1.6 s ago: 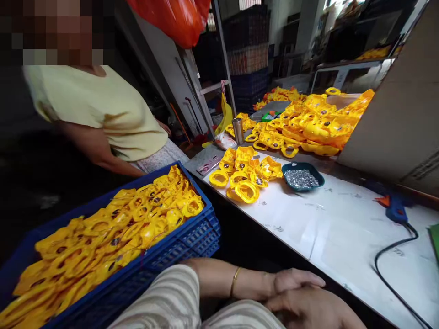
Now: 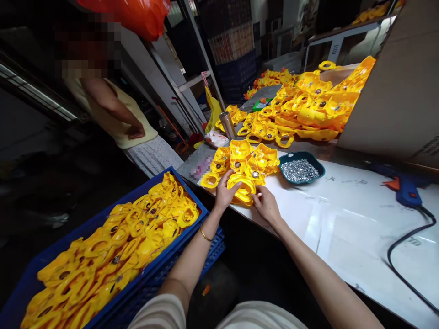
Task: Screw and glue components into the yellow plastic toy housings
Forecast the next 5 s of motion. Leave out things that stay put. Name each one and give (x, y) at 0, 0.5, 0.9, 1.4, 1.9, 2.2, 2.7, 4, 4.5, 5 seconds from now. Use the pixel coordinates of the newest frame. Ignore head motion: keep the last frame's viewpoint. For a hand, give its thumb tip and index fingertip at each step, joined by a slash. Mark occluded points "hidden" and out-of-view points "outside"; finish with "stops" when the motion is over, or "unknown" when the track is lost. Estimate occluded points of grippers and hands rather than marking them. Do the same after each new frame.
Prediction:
yellow toy housing with loop handle: (241, 175) (303, 206) (322, 227) (320, 223) (324, 215) stops
yellow toy housing with loop handle: (241, 170) (321, 207) (373, 247) (381, 252) (374, 253) (377, 254) (378, 252) (383, 248) (375, 246) (374, 248)
left hand: (242, 181)/(234, 170) (293, 235)/(287, 220) (312, 241)/(308, 229) (308, 244)/(307, 228) (363, 254)/(363, 248) (379, 258)/(385, 249) (374, 255)/(380, 250) (367, 240)/(363, 228) (360, 246)/(361, 219) (356, 246)/(361, 218)
right hand: (253, 194)/(253, 188) (321, 253)/(315, 235) (378, 293)/(369, 272) (392, 271)/(389, 260) (380, 259)/(379, 252) (385, 258)/(379, 252) (386, 253)/(380, 247) (410, 266)/(402, 254) (374, 245)/(368, 238) (371, 246)/(362, 241)

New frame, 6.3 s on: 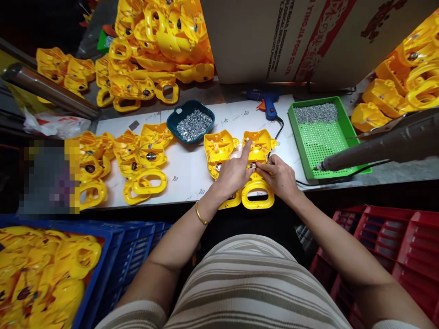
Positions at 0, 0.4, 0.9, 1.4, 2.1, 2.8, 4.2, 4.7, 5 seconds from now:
yellow toy housing with loop handle: (219, 160) (219, 160) (219, 160) (219, 160) (219, 160) (219, 160) (220, 171) stops
left hand: (250, 168)/(248, 140) (252, 168)/(249, 143) (236, 152)/(236, 144) (254, 152)/(256, 149) (256, 155)/(260, 151) (250, 181)/(253, 169) (231, 194)/(224, 185) (216, 188)/(209, 180) (216, 174)/(210, 170)
right hand: (257, 168)/(256, 166) (261, 167)/(258, 163) (257, 147)/(253, 140) (271, 153)/(265, 144) (258, 166)/(256, 167) (265, 173)/(264, 172) (264, 183)/(259, 171) (226, 182)/(223, 176) (227, 182)/(226, 180)

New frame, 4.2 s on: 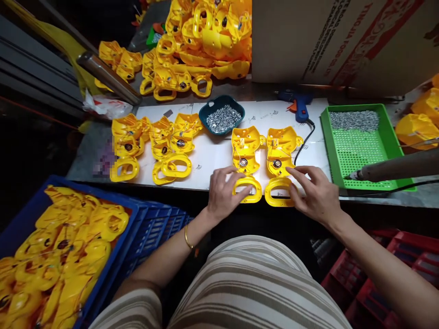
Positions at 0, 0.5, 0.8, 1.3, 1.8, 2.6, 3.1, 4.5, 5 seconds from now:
yellow toy housing with loop handle: (246, 164) (242, 166) (243, 166) (243, 161) (231, 168) (226, 175) (236, 167) (242, 163) (240, 164)
left hand: (252, 189)/(246, 180) (237, 181)/(231, 174) (240, 168)/(233, 163) (241, 177)/(243, 165) (241, 174)/(248, 169) (241, 173)/(245, 171) (237, 172)/(238, 170) (238, 173)/(241, 165) (238, 169)/(234, 164)
right hand: (288, 184)/(284, 171) (248, 177)/(245, 171) (249, 177)/(247, 176) (248, 176)/(246, 173) (248, 174)/(244, 174) (251, 170)/(245, 167) (250, 175)/(248, 173) (255, 187)/(246, 183) (244, 171)/(244, 166)

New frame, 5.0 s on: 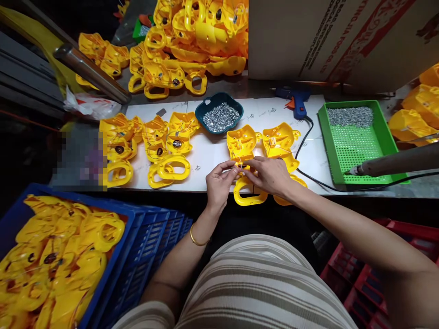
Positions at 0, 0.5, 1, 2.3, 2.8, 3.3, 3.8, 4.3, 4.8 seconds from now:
left hand: (240, 168)/(235, 163) (241, 170)/(241, 155) (244, 163)/(247, 159) (243, 174)/(236, 148) (239, 174)/(236, 149) (241, 168)/(235, 151) (241, 168)/(235, 151) (240, 167)/(236, 150) (248, 171)/(243, 151)
right hand: (245, 171)/(245, 165) (250, 166)/(249, 161) (251, 165)/(248, 155) (245, 165)/(247, 163) (245, 167)/(244, 164) (247, 167)/(246, 164) (247, 166)/(247, 168) (248, 165)/(247, 167) (291, 155)/(285, 149)

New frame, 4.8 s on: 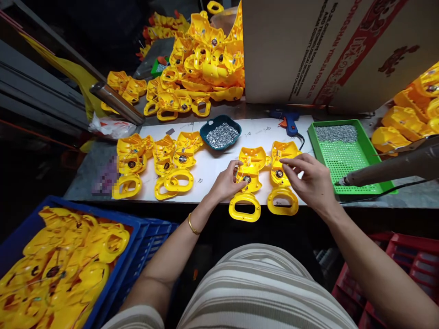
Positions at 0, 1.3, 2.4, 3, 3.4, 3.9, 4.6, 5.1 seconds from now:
left hand: (246, 183)/(242, 165) (251, 163)/(250, 158) (244, 167)/(244, 167) (244, 170)/(245, 171) (246, 168)/(247, 167) (246, 180)/(244, 177) (252, 180)/(246, 168) (254, 169)/(255, 166)
right hand: (283, 168)/(278, 163) (257, 157)/(250, 151) (252, 164)/(249, 165) (251, 161)/(249, 162) (252, 163)/(252, 166) (260, 162)/(259, 165) (260, 164)/(260, 168) (259, 162)/(257, 163)

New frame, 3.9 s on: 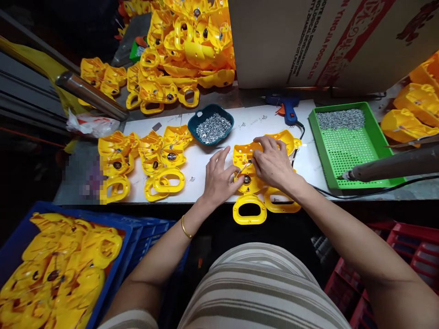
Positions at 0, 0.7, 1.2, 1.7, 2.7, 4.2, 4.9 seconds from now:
gray electric screwdriver: (397, 165) (397, 165) (397, 165) (397, 165) (397, 165) (397, 165) outside
left hand: (240, 176)/(238, 174) (246, 177)/(240, 165) (248, 164)/(250, 161) (250, 162)/(252, 157) (256, 165)/(254, 163) (254, 165)/(254, 162) (252, 160)/(254, 160)
right hand: (255, 158)/(254, 160) (254, 159)/(255, 163) (253, 157)/(252, 158) (255, 159)/(255, 160) (259, 164)/(256, 163) (380, 184)/(429, 155) outside

